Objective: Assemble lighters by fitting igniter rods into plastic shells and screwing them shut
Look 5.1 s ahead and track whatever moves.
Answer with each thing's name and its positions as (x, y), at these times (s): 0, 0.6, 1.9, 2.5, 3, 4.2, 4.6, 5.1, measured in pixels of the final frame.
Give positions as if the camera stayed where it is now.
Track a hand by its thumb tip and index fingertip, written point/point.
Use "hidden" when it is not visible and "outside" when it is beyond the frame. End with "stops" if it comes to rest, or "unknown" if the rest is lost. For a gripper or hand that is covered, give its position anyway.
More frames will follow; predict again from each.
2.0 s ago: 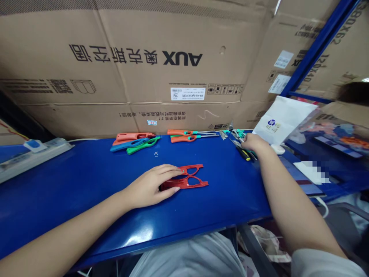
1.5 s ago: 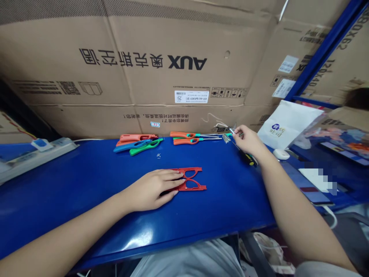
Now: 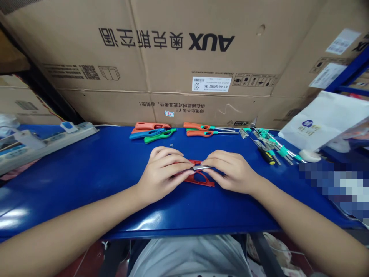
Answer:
metal igniter rod with wires and teal collar: (203, 167) (201, 170) (202, 180) (210, 165) (212, 170) (212, 170) (211, 163) (212, 161)
left hand: (192, 171)/(194, 168) (193, 173)/(195, 171) (199, 189)/(200, 182) (191, 171)/(198, 167) (191, 173)/(191, 177) (195, 181)/(200, 183) (190, 182)/(197, 171) (193, 175)/(198, 170)
right hand: (206, 171)/(202, 167) (206, 172)/(200, 169) (200, 183)/(209, 184) (208, 168)/(220, 174) (210, 175)/(220, 179) (209, 173)/(219, 179) (210, 166)/(220, 171) (209, 163)/(220, 169)

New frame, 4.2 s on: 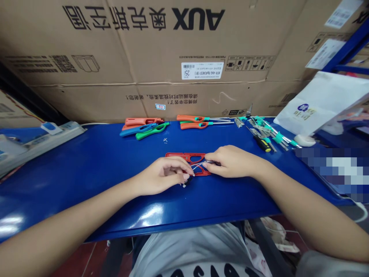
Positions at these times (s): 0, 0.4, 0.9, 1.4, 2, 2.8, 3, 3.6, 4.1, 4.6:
metal igniter rod with wires and teal collar: (206, 162) (206, 156) (206, 154) (203, 156) (208, 165) (207, 162) (209, 162) (212, 166) (213, 168) (213, 170)
left hand: (189, 176)/(195, 177) (185, 176)/(191, 165) (187, 170)/(192, 164) (183, 150)/(184, 158) (186, 170)/(186, 169) (184, 169)/(186, 167) (184, 169)/(186, 167) (185, 172)/(187, 170) (186, 172)/(187, 169) (188, 172)/(189, 170)
right hand: (205, 166)/(214, 171) (205, 158)/(216, 163) (204, 155)/(215, 161) (201, 160)/(211, 165) (204, 169)/(210, 171) (206, 166)/(208, 165) (210, 166)/(208, 166) (213, 169)/(212, 170) (212, 170)/(212, 173) (214, 170)/(218, 175)

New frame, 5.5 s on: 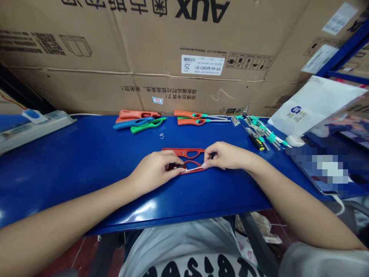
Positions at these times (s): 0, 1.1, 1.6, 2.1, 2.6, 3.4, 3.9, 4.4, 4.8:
right hand: (202, 167)/(207, 166) (200, 173)/(202, 173) (201, 170)/(196, 170) (201, 170)/(191, 171) (198, 171)/(193, 175) (192, 165)/(183, 165) (197, 166)/(185, 167) (197, 167)/(185, 167) (195, 165)/(187, 163)

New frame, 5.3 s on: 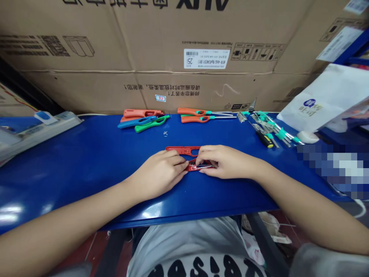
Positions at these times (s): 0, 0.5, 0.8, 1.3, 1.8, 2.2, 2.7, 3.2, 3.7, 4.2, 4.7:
left hand: (188, 171)/(188, 168) (184, 173)/(195, 171) (184, 174)/(195, 170) (184, 174)/(195, 172) (183, 174)/(193, 174) (184, 174)/(193, 175) (184, 175)/(194, 174) (184, 172)/(197, 170) stops
right hand: (205, 170)/(197, 169) (207, 170)/(202, 167) (208, 168)/(202, 169) (206, 168)/(203, 171) (205, 171)/(204, 173) (206, 168)/(202, 173) (203, 167)/(201, 172) (205, 165)/(206, 165) (207, 165)/(209, 162) stops

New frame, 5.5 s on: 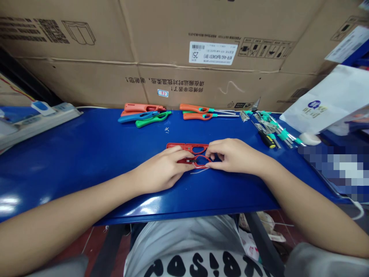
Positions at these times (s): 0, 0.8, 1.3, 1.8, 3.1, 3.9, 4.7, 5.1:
metal igniter rod with wires and teal collar: (214, 162) (229, 166) stops
small teal plastic trigger: hidden hidden hidden hidden hidden (204, 157) (195, 156) (201, 158)
left hand: (185, 168)/(199, 168) (182, 148)/(178, 152) (169, 136)/(170, 135) (176, 144)/(178, 142) (182, 156)/(188, 155) (194, 163)/(197, 152) (192, 160)/(189, 161) (190, 166)/(195, 160)
right hand: (208, 165)/(211, 162) (217, 138)/(220, 140) (220, 134)/(219, 133) (258, 127)/(262, 121) unknown

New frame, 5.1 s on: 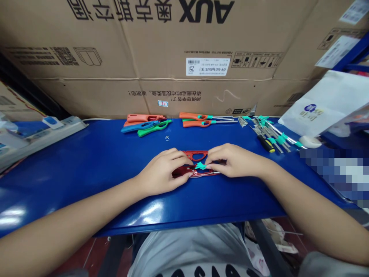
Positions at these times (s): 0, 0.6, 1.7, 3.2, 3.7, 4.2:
right hand: (208, 168)/(207, 172) (209, 173)/(210, 176) (206, 172)/(206, 178) (201, 174)/(197, 166) (203, 174)/(195, 168) (207, 167)/(204, 164)

